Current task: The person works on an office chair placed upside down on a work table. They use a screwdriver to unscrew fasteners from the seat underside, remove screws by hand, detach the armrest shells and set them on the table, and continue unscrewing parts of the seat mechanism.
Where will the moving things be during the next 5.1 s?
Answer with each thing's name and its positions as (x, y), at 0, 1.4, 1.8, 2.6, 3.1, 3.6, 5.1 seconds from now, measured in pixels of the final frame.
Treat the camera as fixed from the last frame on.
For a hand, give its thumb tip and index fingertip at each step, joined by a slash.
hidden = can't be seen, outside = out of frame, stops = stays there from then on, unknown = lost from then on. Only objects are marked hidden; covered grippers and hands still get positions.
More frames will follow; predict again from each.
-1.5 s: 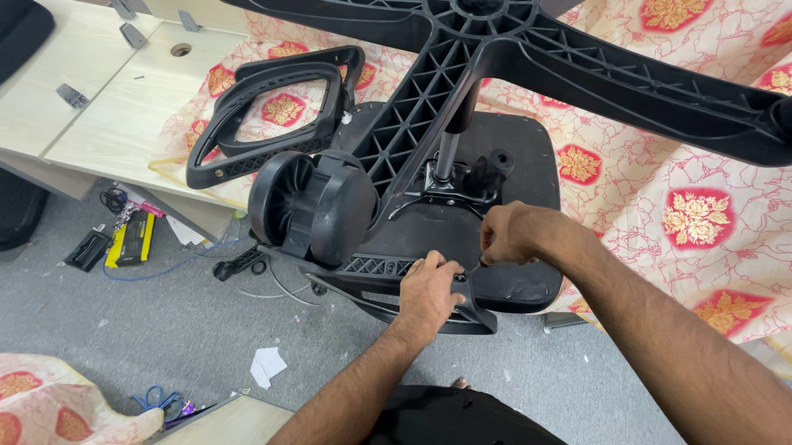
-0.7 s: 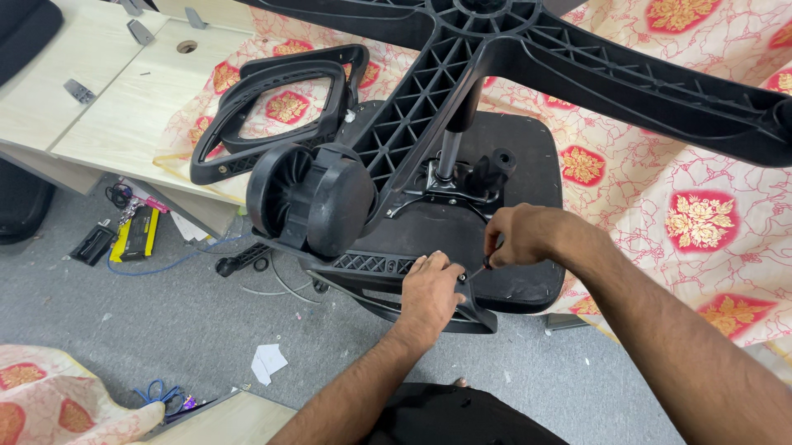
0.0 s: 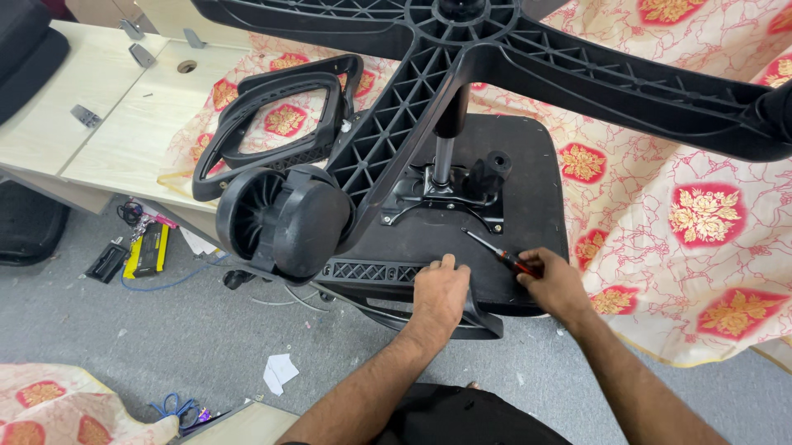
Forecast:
left hand: (458, 287)/(460, 281) (461, 280)/(462, 280) (455, 279)/(452, 278) (458, 280)/(459, 282) (454, 283)/(459, 284) (449, 290)/(456, 284) (441, 306)/(445, 260)
right hand: (519, 277)/(522, 260) (463, 321)/(476, 285) (461, 323)/(477, 288) (463, 323)/(475, 276) (464, 324)/(478, 280) (464, 325)/(476, 276) (463, 322)/(472, 271)

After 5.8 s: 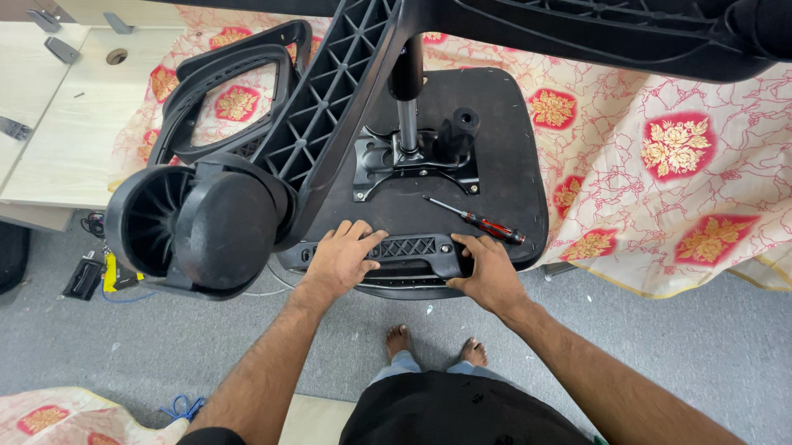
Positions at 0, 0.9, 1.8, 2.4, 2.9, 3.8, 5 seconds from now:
left hand: (378, 268)/(384, 234) (377, 270)/(383, 235) (426, 265)/(430, 229) stops
right hand: (450, 289)/(455, 237) (442, 247)/(453, 254) (446, 247)/(460, 252) (451, 245)/(460, 255) (442, 248)/(457, 243) (447, 246)/(451, 243) (446, 245)/(457, 249)

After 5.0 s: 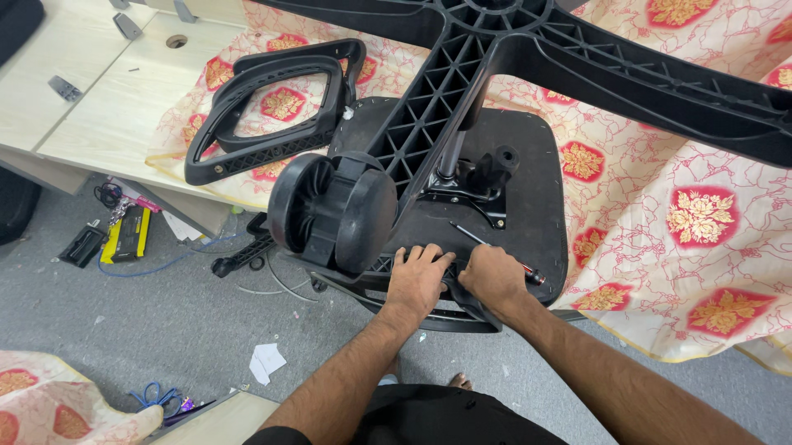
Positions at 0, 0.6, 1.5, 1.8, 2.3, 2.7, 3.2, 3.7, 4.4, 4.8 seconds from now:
red and black screwdriver: (485, 245) (485, 245) (485, 245) (485, 245) (485, 245) (485, 245) (523, 262) (567, 245) (573, 249) (579, 254)
left hand: (443, 290)/(450, 255) (445, 289)/(452, 254) (443, 288)/(451, 253) (444, 279)/(450, 251) (454, 276)/(456, 258) stops
right hand: (467, 274)/(476, 278) (472, 276)/(472, 273) (467, 274)/(478, 283) (464, 276)/(473, 279) (468, 282)/(470, 280) (463, 276)/(468, 276) (512, 284)/(523, 265) (519, 225)/(531, 205) (491, 212)/(508, 192) (490, 228)/(509, 191)

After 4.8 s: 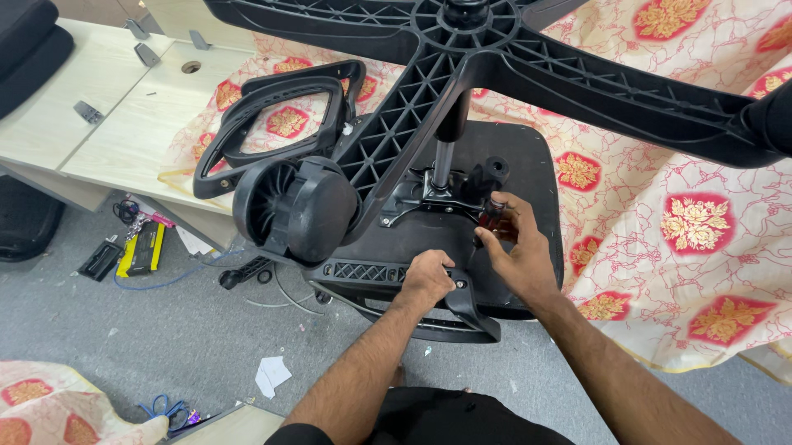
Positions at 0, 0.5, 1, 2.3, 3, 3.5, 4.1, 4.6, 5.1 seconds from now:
red and black screwdriver: (485, 226) (478, 233) (474, 232) (467, 227) (469, 227) (469, 226) (469, 226) (464, 228) (463, 229)
right hand: (480, 232)/(497, 196) (474, 241)/(488, 201) (468, 230)/(479, 197) (458, 225)/(468, 188) (460, 228)/(466, 193) (461, 226)/(468, 193) (461, 228)/(470, 196) (456, 230)/(463, 194) (455, 233)/(460, 197)

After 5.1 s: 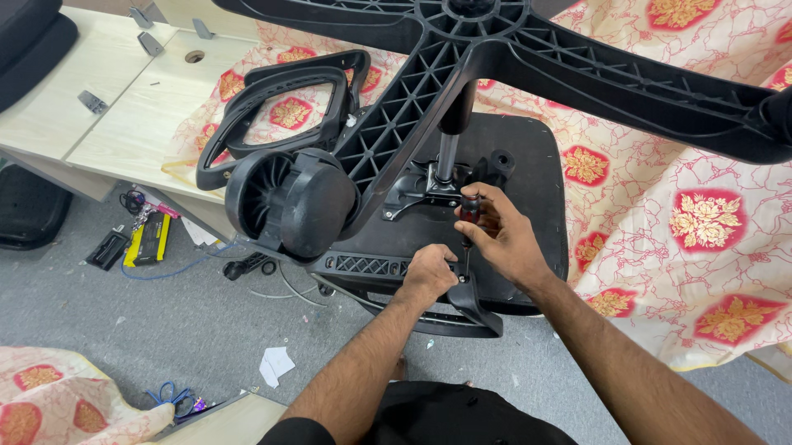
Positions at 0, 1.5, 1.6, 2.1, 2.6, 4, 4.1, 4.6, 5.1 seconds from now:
red and black screwdriver: (468, 224) (468, 228) (468, 228) (470, 227) (468, 227) (483, 287) stops
left hand: (451, 281)/(453, 261) (453, 282)/(454, 261) (453, 281)/(453, 260) (453, 280)/(453, 259) (453, 281)/(454, 261) (461, 278)/(460, 279) stops
right hand: (460, 227)/(465, 191) (461, 234)/(464, 201) (461, 233)/(466, 201) (461, 233)/(467, 199) (460, 234)/(465, 201) (465, 318)/(466, 265) (465, 317)/(467, 264) (467, 320)/(469, 273) (463, 321)/(467, 272)

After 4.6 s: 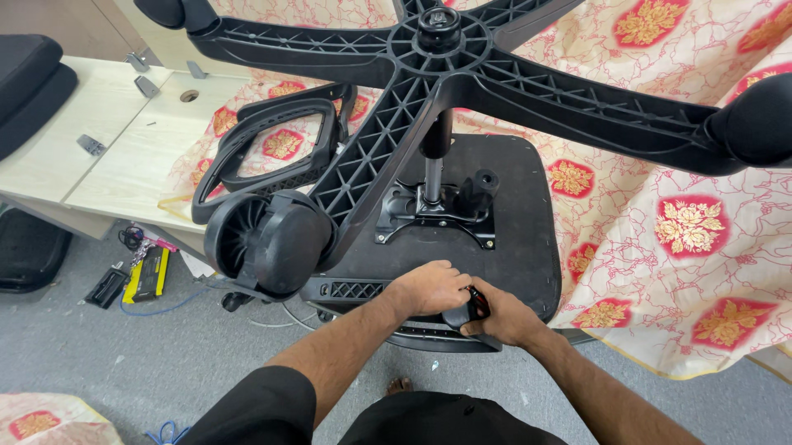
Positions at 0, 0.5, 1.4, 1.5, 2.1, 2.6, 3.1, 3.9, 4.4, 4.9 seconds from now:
left hand: (452, 298)/(451, 298) (451, 307)/(455, 298) (455, 301)/(460, 290) (453, 301)/(459, 287) (457, 300)/(458, 296) (453, 311)/(459, 292) (453, 295)/(453, 296) (465, 316)/(464, 302) (450, 293)/(452, 293) (451, 297)/(450, 296)

